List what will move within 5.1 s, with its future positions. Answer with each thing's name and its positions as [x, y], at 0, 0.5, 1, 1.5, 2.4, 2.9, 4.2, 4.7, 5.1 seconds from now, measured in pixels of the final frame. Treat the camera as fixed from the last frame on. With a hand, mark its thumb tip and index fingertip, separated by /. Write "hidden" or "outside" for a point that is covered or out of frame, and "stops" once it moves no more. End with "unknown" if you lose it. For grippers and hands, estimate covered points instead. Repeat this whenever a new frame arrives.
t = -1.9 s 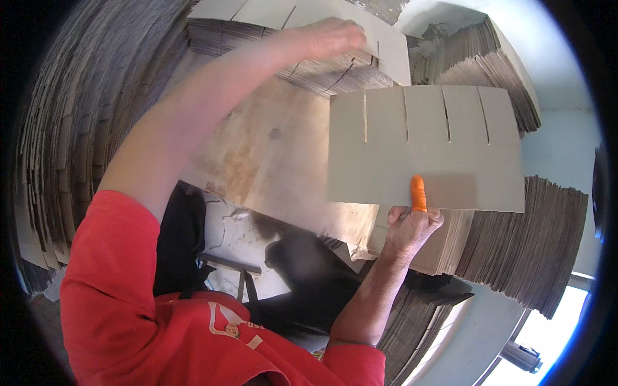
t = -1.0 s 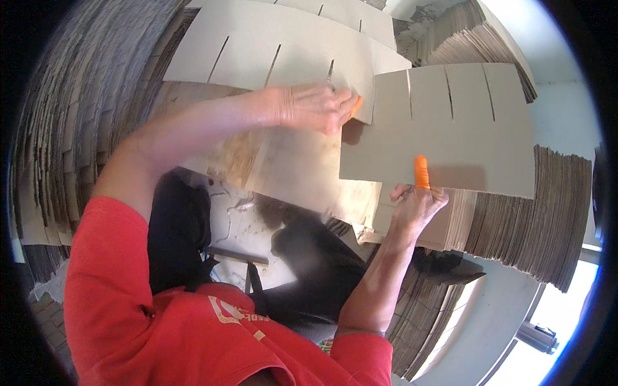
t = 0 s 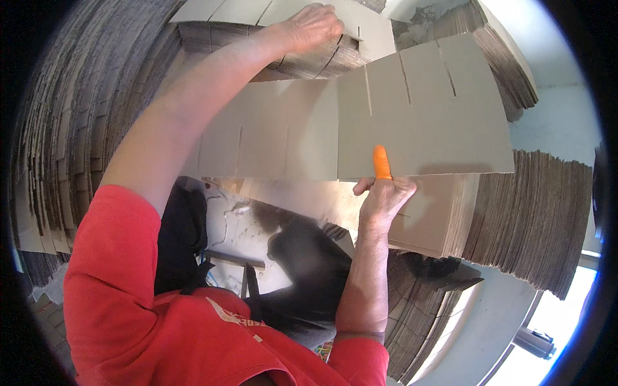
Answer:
short slotted cardboard sheet: [425, 114] [429, 113] [432, 109] [422, 114] [413, 110] [415, 111] [414, 113] [414, 113] [431, 116]
long slotted cardboard strip: [266, 130] [260, 130] [262, 153] hidden hidden hidden hidden hidden [276, 214]
long slotted cardboard strip: [280, 12] [279, 21] [268, 55] [280, 142] [275, 134] [271, 148] [278, 154] [276, 160] [281, 146]
long slotted cardboard strip: hidden hidden [350, 17] [350, 17] [277, 26] [286, 43] [294, 103] [288, 114] [298, 111]
long slotted cardboard strip: hidden hidden hidden hidden hidden hidden [290, 27] [281, 37] [274, 180]
left hand: [321, 30]/[325, 28] [333, 46]/[347, 36] [331, 105]/[341, 95] [359, 100]/[356, 59] [325, 45]/[334, 40] [338, 94]/[345, 89] [352, 35]/[362, 30] [350, 65]/[369, 58] [363, 154]/[385, 143]
right hand: [382, 167]/[367, 165] [382, 182]/[369, 175] [390, 169]/[378, 175] [388, 186]/[379, 182] [384, 180]/[375, 178] [384, 175]/[376, 167] [394, 183]/[386, 163] [387, 166]/[387, 157] [404, 167]/[453, 144]

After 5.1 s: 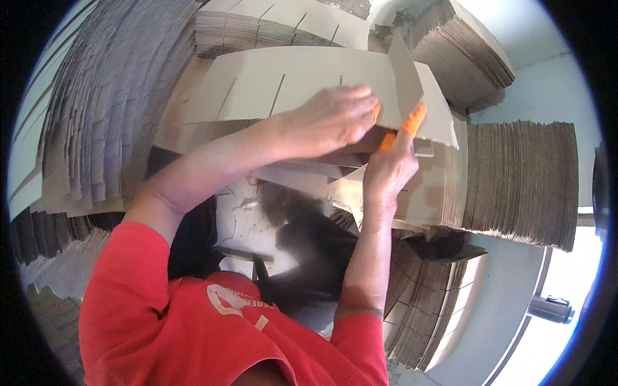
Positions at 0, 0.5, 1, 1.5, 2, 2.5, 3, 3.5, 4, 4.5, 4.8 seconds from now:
short slotted cardboard sheet: [406, 85] [391, 115] [374, 148] [367, 203] stops
long slotted cardboard strip: [290, 176] [292, 141] [296, 139] [297, 143] [283, 158] [282, 160] [279, 163] [271, 153] stops
long slotted cardboard strip: [292, 123] [297, 113] [301, 114] [269, 104] [269, 104] [269, 104] [269, 104] [266, 112] [250, 102] stops
long slotted cardboard strip: [305, 95] [313, 94] [307, 99] [267, 81] stops
long slotted cardboard strip: [304, 85] [284, 75] [292, 77] [246, 67] [246, 67] [246, 67] [246, 67] [246, 67] [259, 55] [283, 64] [228, 53]
short slotted cardboard sheet: [427, 183] [427, 183] [423, 165] [467, 139] [400, 127] [399, 123] [375, 125] [359, 117] [340, 117] [331, 126] [328, 195]
short slotted cardboard sheet: hidden hidden hidden [406, 215] [406, 215] [406, 215] [406, 215] [406, 215] [406, 215] [406, 215] [428, 167]
left hand: [358, 119]/[373, 109] [319, 64]/[323, 54] [279, 82]/[284, 81] [303, 108]/[303, 92] [302, 142]/[300, 138] [302, 143]/[301, 139] [303, 143]/[300, 138] [296, 111]/[294, 107] [282, 49]/[286, 46] [285, 54]/[284, 45] [271, 54]/[272, 36]
right hand: [392, 131]/[427, 105] [373, 87]/[368, 75] [430, 194]/[448, 187] [469, 181]/[483, 182] [457, 155]/[479, 121] [455, 146]/[473, 110] [440, 151]/[456, 117] [421, 145]/[438, 108] [386, 158]/[395, 116] [363, 164]/[361, 146] [433, 191]/[452, 180]

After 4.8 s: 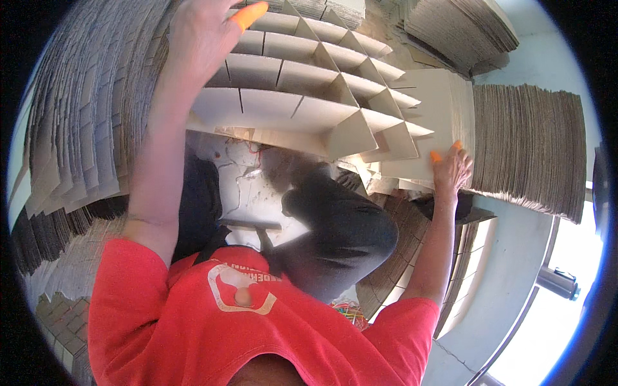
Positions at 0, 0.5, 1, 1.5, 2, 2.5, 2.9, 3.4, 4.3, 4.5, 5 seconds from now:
long slotted cardboard strip: [299, 112] [299, 112] [271, 117] [270, 115] [272, 111] [293, 113] [291, 114] [291, 114] [252, 106] [254, 105] [257, 101]
long slotted cardboard strip: [299, 77] [299, 77] [299, 77] [299, 77] [299, 77] [283, 77] [203, 65] stops
long slotted cardboard strip: [295, 48] [295, 48] [295, 48] [295, 48] [295, 48] [276, 49] [184, 46] stops
long slotted cardboard strip: [295, 26] [295, 26] [295, 26] [295, 26] [295, 26] [266, 27] [164, 31] stops
short slotted cardboard sheet: [343, 95] [343, 95] [343, 95] [343, 95] [343, 95] [335, 101] [316, 149] stops
short slotted cardboard sheet: [435, 125] [504, 98] [358, 54] [319, 50] [285, 57] [281, 87] [286, 138] stops
short slotted cardboard sheet: hidden [415, 171] [415, 171] [415, 171] [415, 171] [415, 171] [436, 125] [513, 72] [190, 45] [191, 59] [176, 64]
left hand: [262, 9]/outside [255, 87]/[253, 66] [261, 104]/[277, 95] [270, 99]/[276, 95] [272, 92]/[274, 89] [275, 101]/[279, 84] [237, 101]/[236, 71] [232, 97]/[230, 80] [237, 96]/[237, 85] [239, 95]/[238, 85] [239, 90]/[240, 81]
right hand: [440, 150]/[459, 140] [499, 138]/[516, 143] [427, 79]/[446, 33] [377, 67]/[379, 30] [327, 86]/[315, 35] [354, 93]/[364, 71] [446, 156]/[461, 153] [505, 120]/[522, 123] [317, 32]/outside [299, 51]/[298, 26] [257, 81]/[249, 42]

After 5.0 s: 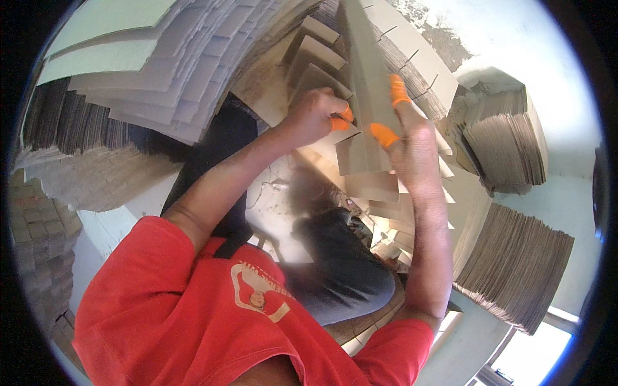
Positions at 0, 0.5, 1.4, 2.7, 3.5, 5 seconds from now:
short slotted cardboard sheet: [465, 212] [465, 212] [465, 212] [450, 217] [500, 198] [475, 167]
long slotted cardboard strip: [410, 53] [410, 53] [410, 53] [410, 53] [407, 43] [360, 111]
left hand: [341, 122]/[347, 116] [338, 122]/[349, 119] [377, 103]/[398, 97] outside [408, 76]/[419, 68] [420, 168]/[432, 142]
right hand: [374, 134]/[385, 99] [388, 133]/[394, 103] [402, 170]/[423, 146] [461, 238]/[469, 242] [471, 219]/[468, 221] [433, 193]/[431, 180]

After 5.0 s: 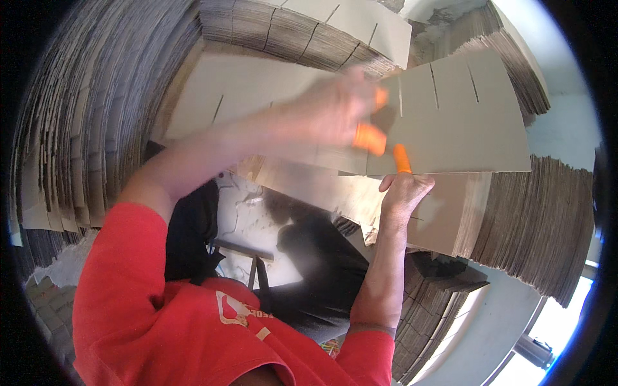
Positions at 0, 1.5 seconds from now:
long slotted cardboard strip: [266, 106] [326, 177]
long slotted cardboard strip: [328, 14] [282, 97]
left hand: [373, 144]/[380, 102] [346, 138]/[359, 128]
right hand: [404, 169]/[395, 153] [421, 176]/[417, 167]

